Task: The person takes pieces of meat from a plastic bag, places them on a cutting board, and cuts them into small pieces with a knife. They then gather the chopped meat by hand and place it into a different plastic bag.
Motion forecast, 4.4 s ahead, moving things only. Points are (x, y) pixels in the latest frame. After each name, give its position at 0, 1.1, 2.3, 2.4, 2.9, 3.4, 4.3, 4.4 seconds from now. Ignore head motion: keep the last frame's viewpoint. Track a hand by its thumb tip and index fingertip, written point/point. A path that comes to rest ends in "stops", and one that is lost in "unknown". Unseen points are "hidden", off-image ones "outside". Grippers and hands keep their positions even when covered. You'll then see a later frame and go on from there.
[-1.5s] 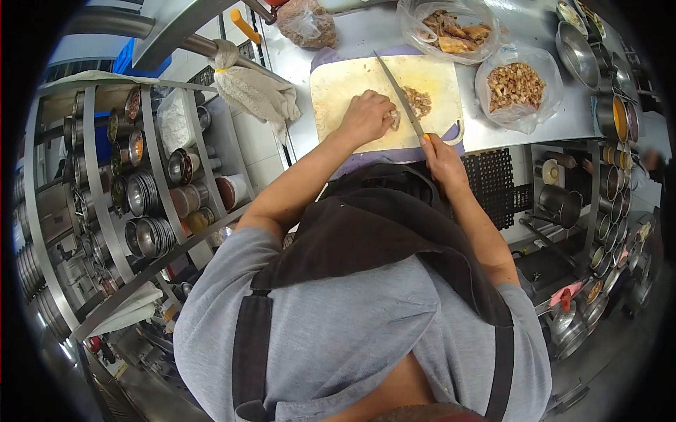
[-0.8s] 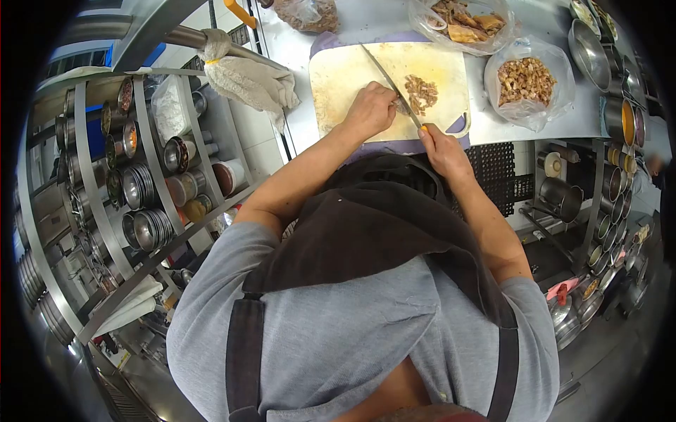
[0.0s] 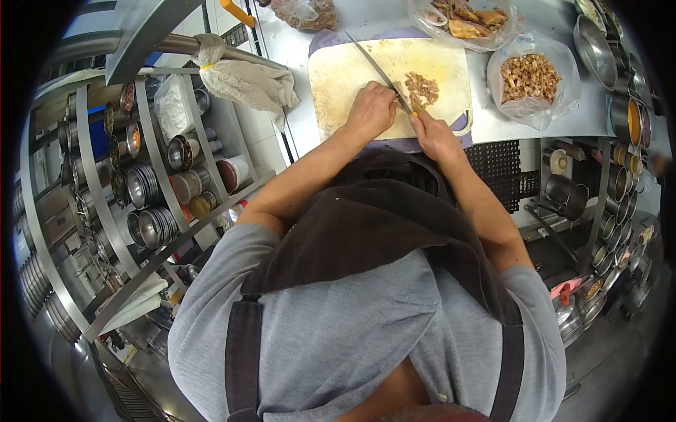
knife with yellow handle: (396, 93) (386, 88) (426, 96) (426, 96) (414, 101) (402, 89) (406, 99) (403, 104)
left hand: (392, 102)/(392, 96) (368, 96)/(367, 88) (390, 113)/(408, 98) (393, 113)/(402, 96) (399, 106)/(399, 92) (398, 107)/(398, 99) (391, 109)/(390, 98) (391, 108)/(391, 98)
right hand: (411, 114)/(415, 113) (405, 112)/(409, 107) (439, 127)/(440, 125) (439, 127)/(439, 125) (430, 130)/(433, 129) (416, 114)/(421, 111) (422, 125)/(425, 119) (420, 127)/(424, 124)

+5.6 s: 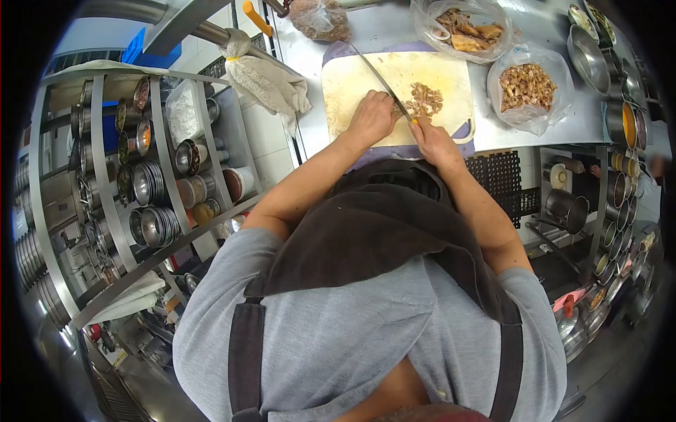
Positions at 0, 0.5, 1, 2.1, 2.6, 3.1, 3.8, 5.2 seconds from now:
knife with yellow handle: (396, 99) (398, 92) (409, 107) (395, 99) (384, 99) (391, 111) (386, 112) (418, 128)
left hand: (394, 111)/(393, 101) (394, 114)/(393, 104) (384, 101)/(383, 95) (387, 114)/(385, 106) (384, 111)/(385, 105) (381, 110)/(380, 108) (381, 117)/(382, 113) (431, 36)/(432, 27)
right hand: (412, 122)/(418, 124) (411, 109)/(414, 111) (425, 130)/(428, 127) (412, 118)/(416, 120) (400, 116)/(405, 116) (409, 128)/(414, 130) (404, 130)/(409, 131) (430, 145)/(430, 136)

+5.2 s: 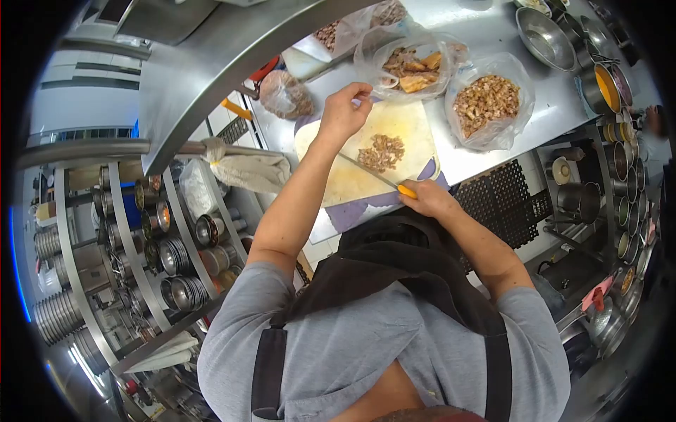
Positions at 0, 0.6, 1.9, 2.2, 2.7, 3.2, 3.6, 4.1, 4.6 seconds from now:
knife with yellow handle: (387, 181) (394, 171) (392, 172) (394, 169) (394, 170) (397, 171) (395, 170) (389, 165) (389, 163)
handful of cooked meat scraps: hidden hidden (390, 63) (352, 155) (350, 163) (350, 163) (350, 163) (350, 163) (356, 172)
small dark piece of meat: hidden hidden hidden hidden hidden hidden (386, 46) (349, 148) (363, 151)
left hand: (368, 95)/(368, 85) (386, 54)/(391, 51) (396, 65)/(396, 56) (354, 165)/(357, 152) (376, 85)/(379, 78) (381, 55)/(387, 49) (393, 46)/(392, 43) (345, 138)/(340, 134) (366, 147)/(361, 142)
right hand: (400, 195)/(401, 185) (411, 186)/(413, 178) (410, 188)/(412, 180) (409, 187)/(412, 178) (407, 189)/(413, 181) (411, 189)/(414, 180) (410, 190)/(413, 182) (402, 188)/(410, 178) (402, 186)/(411, 180)

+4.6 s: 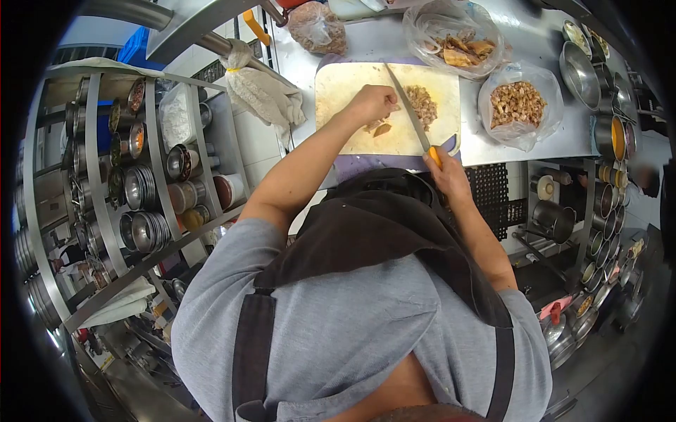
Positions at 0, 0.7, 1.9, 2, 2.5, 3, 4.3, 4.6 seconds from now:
knife with yellow handle: (417, 127) (396, 97) (393, 105) (389, 102) (388, 104) (400, 109) (393, 111) (389, 110)
handful of cooked meat scraps: (377, 126) (394, 115) (383, 122) stops
left hand: (396, 104)/(391, 97) (394, 111)/(391, 109) (378, 117)/(380, 110) (377, 114)/(377, 105) (372, 124)/(369, 111) (376, 110)/(378, 107) stops
right hand: (426, 153)/(432, 149) (406, 116)/(411, 115) (407, 125)/(411, 127) (405, 122)/(408, 124) (404, 124)/(408, 123) (414, 129)/(418, 130) (406, 128)/(410, 128) (403, 126)/(407, 127)

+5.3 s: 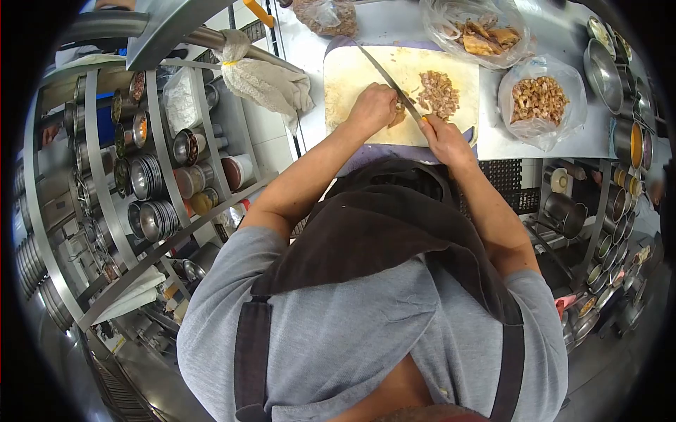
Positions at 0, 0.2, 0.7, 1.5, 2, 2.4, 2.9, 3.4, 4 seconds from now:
knife with yellow handle: (406, 101) (397, 91) (408, 98) (427, 90) (412, 84) (422, 93) (413, 87) (417, 100) (410, 88)
handful of cooked meat scraps: (397, 114) (394, 113) (408, 113) (411, 116) (406, 117) (413, 115) (400, 117) (412, 116) (407, 117)
left hand: (393, 98)/(392, 98) (388, 91)/(387, 91) (403, 104)/(401, 105) (407, 95)/(408, 92) (400, 94)/(398, 90) (408, 95)/(408, 92) (390, 92)/(391, 86) (407, 98)/(407, 94) (402, 100)/(402, 94)
right hand: (422, 118)/(427, 123) (411, 109)/(417, 112) (421, 121)/(426, 123) (437, 116)/(436, 124) (423, 105)/(427, 103) (432, 116)/(436, 118) (425, 104)/(427, 103) (429, 122)/(434, 123) (421, 109)/(425, 106)

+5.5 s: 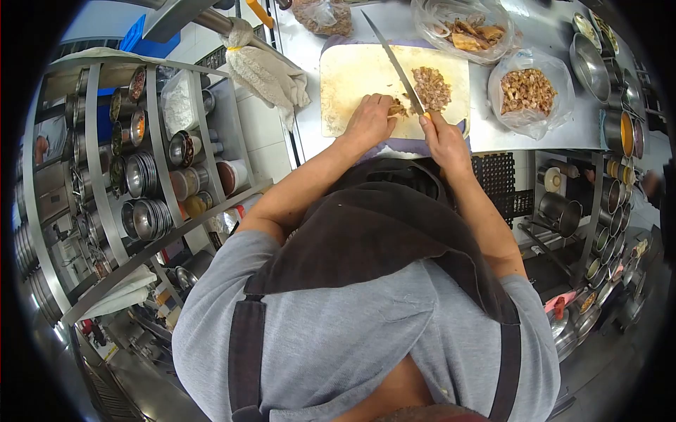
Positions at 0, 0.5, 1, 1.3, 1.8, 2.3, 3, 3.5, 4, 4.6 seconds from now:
knife with yellow handle: (410, 91) (402, 91) (402, 98) (399, 110) (394, 99) (384, 100) (391, 101) (385, 103) (380, 110) (436, 104)
handful of cooked meat scraps: (396, 109) (397, 109) (395, 111) (393, 113) (391, 114) (386, 113) (385, 117) (384, 118) (382, 123) hidden
left hand: (393, 115)/(389, 102) (388, 111)/(389, 105) (387, 111)/(390, 105) (389, 110)/(390, 106) (390, 115)/(390, 105) (384, 114)/(381, 108) (384, 121)/(381, 112) (385, 120)/(382, 113) (383, 124)/(380, 117) (410, 111)/(425, 99)
right hand: (423, 116)/(427, 116) (414, 113)/(419, 113) (413, 118)/(417, 120) (419, 135)/(423, 136) (408, 117)/(411, 116) (401, 119)/(406, 117) (405, 118)/(409, 117) (402, 121)/(408, 124) (397, 129)/(403, 130) (439, 127)/(438, 135)

